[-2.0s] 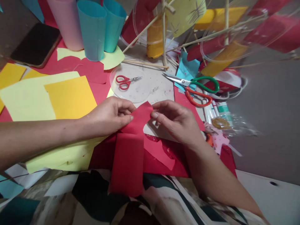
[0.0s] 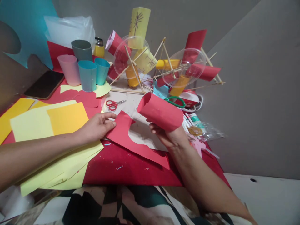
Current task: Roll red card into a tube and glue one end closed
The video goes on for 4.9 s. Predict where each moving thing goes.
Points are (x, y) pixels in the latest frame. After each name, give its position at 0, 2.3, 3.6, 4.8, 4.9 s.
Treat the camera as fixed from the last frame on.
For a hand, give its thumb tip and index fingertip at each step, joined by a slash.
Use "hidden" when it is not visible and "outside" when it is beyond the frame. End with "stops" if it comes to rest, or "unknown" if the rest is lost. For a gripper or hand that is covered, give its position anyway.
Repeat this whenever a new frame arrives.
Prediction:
red card tube: (160, 112) (138, 136) (134, 138) (143, 113) (141, 117)
red card scrap with round cutouts: (131, 141) hidden (129, 117) (132, 138) (132, 138)
right hand: (154, 115)/(152, 114) (148, 137)/(138, 124) (148, 131)/(137, 129) (144, 121)/(142, 119) (142, 125)/(140, 124)

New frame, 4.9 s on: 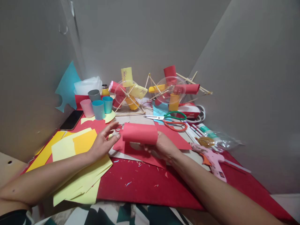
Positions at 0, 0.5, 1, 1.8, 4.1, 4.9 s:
red card tube: (140, 134) (130, 152) (135, 153) (150, 132) (152, 138) (147, 136)
left hand: (122, 135)/(120, 124) (126, 147)/(126, 147) (131, 157)/(130, 155) (118, 122)/(121, 119) unknown
right hand: (141, 140)/(140, 140) (136, 147)/(131, 141) (137, 149)/(135, 150) (149, 134)/(152, 140) (149, 143)/(146, 138) (146, 136)/(148, 138)

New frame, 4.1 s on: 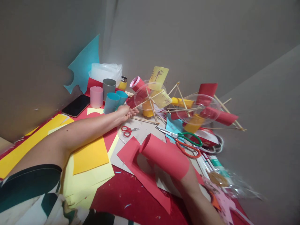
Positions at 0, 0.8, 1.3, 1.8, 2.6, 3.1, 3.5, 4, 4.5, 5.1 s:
red card tube: (165, 156) (169, 158) (168, 162) (165, 161) (165, 161) (167, 162) (171, 158) (172, 151) (172, 147) (172, 142)
right hand: (160, 161)/(157, 154) (168, 159)/(168, 160) (171, 164)/(171, 165) (169, 162)/(167, 162) (170, 161)/(166, 162) (172, 162)/(169, 164) (179, 161)/(168, 156) (173, 157)/(163, 153) (189, 154)/(179, 135) (186, 150)/(176, 156)

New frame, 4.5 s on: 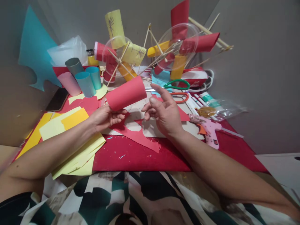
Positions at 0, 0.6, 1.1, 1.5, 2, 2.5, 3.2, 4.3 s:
red card tube: (140, 100) (139, 96) (127, 93) (132, 100) (131, 102) (132, 102) (133, 105) (136, 108)
right hand: (148, 98)/(147, 88) (148, 97)/(148, 107) (154, 94)/(155, 85) (138, 106)/(138, 106) (136, 112)/(146, 86) (138, 113)/(147, 84) (141, 117)/(149, 89) (146, 111)/(154, 80)

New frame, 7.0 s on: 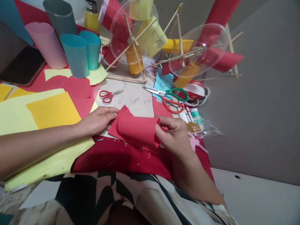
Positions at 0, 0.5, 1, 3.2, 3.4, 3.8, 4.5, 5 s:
red card tube: (138, 131) (139, 133) (138, 135) (143, 126) (141, 127) (139, 129) (135, 130) (124, 117)
red card scrap with round cutouts: (120, 122) (120, 120) (123, 116) (131, 146) (131, 147) (132, 149) (121, 120) (135, 142)
left hand: (123, 116)/(126, 121) (124, 117)/(119, 126) (124, 117)/(121, 127) (122, 109)/(120, 116) (124, 110)/(123, 117) (125, 111)/(124, 116) (124, 114)/(124, 118) (119, 114)/(124, 116)
right hand: (153, 125)/(159, 135) (152, 127)/(150, 132) (150, 126)/(140, 119) (147, 145)/(143, 150) (145, 145)/(141, 150) (142, 146)/(138, 151) (139, 149)/(130, 141) (153, 128)/(153, 115)

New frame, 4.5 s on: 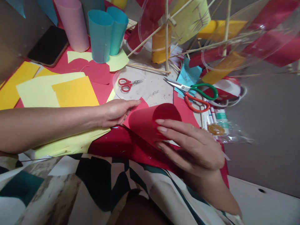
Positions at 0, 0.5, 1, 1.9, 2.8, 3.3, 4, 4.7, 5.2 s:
red card tube: (152, 122) (141, 106) (133, 95) (151, 123) (146, 125) (143, 126) (165, 147) (181, 158) (180, 155)
red card scrap with round cutouts: (138, 109) (153, 134) (150, 129) (152, 145) (170, 147) (170, 148) (150, 122) (155, 115) (154, 115)
left hand: (144, 103)/(143, 107) (137, 103)/(144, 105) (136, 100)/(139, 102) (139, 105)/(142, 111) (143, 110)/(152, 114) (143, 112)/(150, 116) (151, 101)/(146, 101) (166, 155)/(181, 154) (160, 151)/(186, 153)
right hand: (158, 141)/(155, 130) (179, 121)/(182, 106) (157, 120)/(151, 109) (208, 115)/(197, 89) (155, 115)/(149, 108) (154, 118)/(152, 123) (160, 117)/(160, 122) (163, 112)/(162, 117) (173, 98)/(168, 96)

